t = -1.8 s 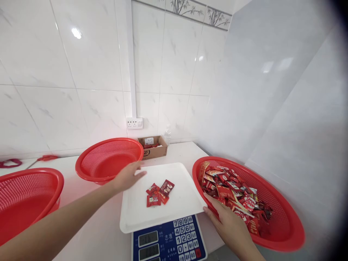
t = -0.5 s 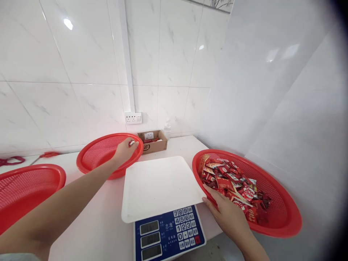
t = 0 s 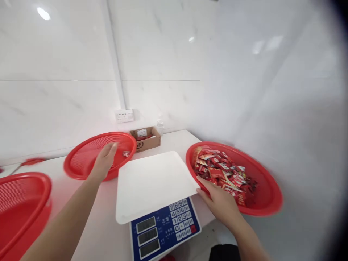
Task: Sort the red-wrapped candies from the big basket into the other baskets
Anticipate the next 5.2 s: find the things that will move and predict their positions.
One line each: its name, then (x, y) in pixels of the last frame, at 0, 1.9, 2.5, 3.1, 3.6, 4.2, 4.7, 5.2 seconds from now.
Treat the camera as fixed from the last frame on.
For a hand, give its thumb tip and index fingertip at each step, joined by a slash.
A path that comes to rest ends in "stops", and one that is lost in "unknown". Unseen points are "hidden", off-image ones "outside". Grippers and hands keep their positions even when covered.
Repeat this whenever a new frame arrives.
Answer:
dark red packet with gold lettering: hidden hidden hidden hidden hidden hidden (184, 165) (164, 172)
left hand: (117, 144)/(119, 145) (124, 168)/(127, 164) (127, 170)/(130, 166) (128, 169)/(130, 166) (130, 170)/(132, 167) (130, 170)/(132, 167) (139, 176)/(141, 172) (142, 187)/(147, 176)
right hand: (200, 188)/(197, 178) (204, 167)/(206, 163) (204, 176)/(206, 171) (227, 160)/(229, 155) (213, 194)/(203, 186) (215, 170)/(213, 166) (180, 163)/(179, 157) (163, 171)/(161, 160)

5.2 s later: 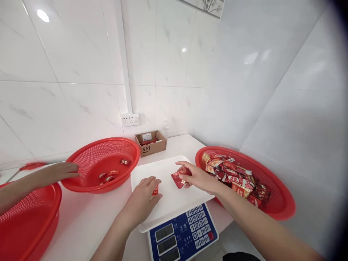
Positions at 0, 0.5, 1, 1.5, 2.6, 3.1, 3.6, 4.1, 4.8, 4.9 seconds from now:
dark red packet with gold lettering: (181, 177) (171, 191) (177, 190) stops
small orange-red candy: (156, 190) (155, 189) (153, 185) (151, 181) (151, 181) (151, 181) (151, 181) (156, 193) (152, 187) (152, 185)
small dark maroon candy: hidden hidden hidden hidden (205, 160) (167, 177) stops
red and yellow biscuit packet: hidden hidden hidden hidden hidden hidden hidden (234, 177) (164, 202) (164, 198)
left hand: (159, 192)/(162, 181) (158, 191)/(160, 185) (163, 190)/(166, 181) (168, 208)/(172, 196) (166, 205)/(174, 197) (171, 204)/(170, 183) (168, 204)/(169, 185) (163, 193)/(163, 186) (154, 182)/(154, 182) (156, 185)/(156, 184)
right hand: (179, 176)/(175, 164) (177, 196)/(168, 187) (203, 177)/(195, 168) (217, 189)/(209, 174) (203, 166)/(196, 162) (228, 178)/(222, 171) (232, 185)/(224, 174) (238, 168)/(235, 168) (172, 214)/(167, 219) (170, 212)/(165, 218)

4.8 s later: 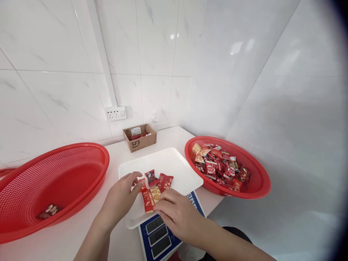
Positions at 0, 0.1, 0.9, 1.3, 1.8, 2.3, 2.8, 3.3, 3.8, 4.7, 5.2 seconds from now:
small orange-red candy: (140, 183) (141, 181) hidden hidden hidden hidden hidden (145, 175) (146, 176) (147, 176) hidden
small dark maroon candy: (151, 176) (151, 176) (151, 176) (151, 176) (151, 176) (145, 171) (153, 170) stops
small red snack packet: hidden hidden hidden hidden hidden hidden hidden hidden hidden (201, 158) (144, 186)
left hand: (141, 178)/(142, 177) (143, 181)/(144, 179) (149, 192)/(150, 177) (149, 190)/(149, 176) (153, 190)/(155, 178) (153, 190)/(158, 178) (152, 187)/(154, 175) (143, 175)/(145, 171) (145, 177)/(146, 171) (146, 179)/(148, 173) (147, 190)/(148, 174)
right hand: (160, 208)/(155, 214) (158, 206)/(153, 212) (169, 189)/(160, 180) (175, 178)/(164, 178) (171, 178)/(163, 177) (156, 174)/(144, 170) (181, 163)/(175, 157) (220, 181)/(212, 171) (212, 184)/(214, 182) (200, 156)/(194, 155) (175, 169)/(170, 160)

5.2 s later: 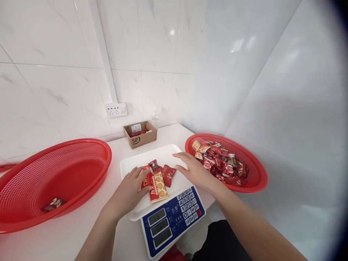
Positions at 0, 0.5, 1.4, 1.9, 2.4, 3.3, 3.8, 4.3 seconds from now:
red plastic basket: (54, 183) (54, 183) (60, 178) (90, 160) stops
dark red packet with gold lettering: (168, 175) (168, 175) (168, 175) (168, 175) (168, 175) (172, 165) (111, 138) hidden
red and yellow biscuit packet: (158, 187) (158, 187) (158, 187) (158, 187) (158, 186) (166, 168) (105, 137) (104, 168)
small red snack packet: (146, 181) (145, 178) (144, 173) (144, 173) (151, 171) hidden hidden hidden
left hand: (149, 185)/(149, 170) (171, 189)/(165, 167) (125, 162)/(115, 149) (114, 172)/(111, 165) (162, 177)/(156, 160) (167, 168)/(166, 165) (112, 139)/(107, 138) (135, 171)/(141, 167)
right hand: (176, 164)/(171, 155) (210, 171)/(207, 166) (211, 175)/(206, 169) (210, 176)/(206, 169) (211, 173)/(207, 168) (211, 174)/(207, 169) (211, 176)/(205, 169) (211, 177)/(205, 171)

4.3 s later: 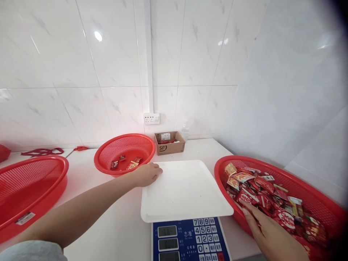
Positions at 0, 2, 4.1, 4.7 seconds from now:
handful of red and white candy packets: hidden hidden (204, 177) (186, 187)
left hand: (157, 175)/(162, 173) (138, 182)/(136, 176) stops
right hand: (247, 216)/(239, 204) (246, 189)/(241, 186) (204, 180)/(196, 171) (194, 190)/(195, 174)

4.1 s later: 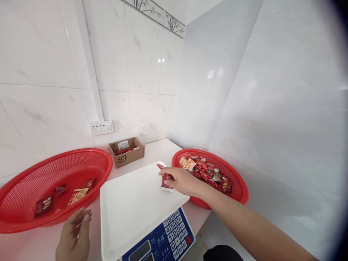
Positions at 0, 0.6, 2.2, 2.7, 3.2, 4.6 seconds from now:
handful of red and white candy packets: (166, 178) (152, 194) (142, 201) (142, 201) (142, 201) (145, 192)
red candy with round white logo: hidden hidden (199, 171) (152, 179) (144, 192) hidden
right hand: (166, 181)/(159, 175) (159, 195)/(158, 177) (200, 169)/(200, 170) (157, 172)/(156, 168) (190, 176)/(191, 167) (191, 193)/(187, 187)

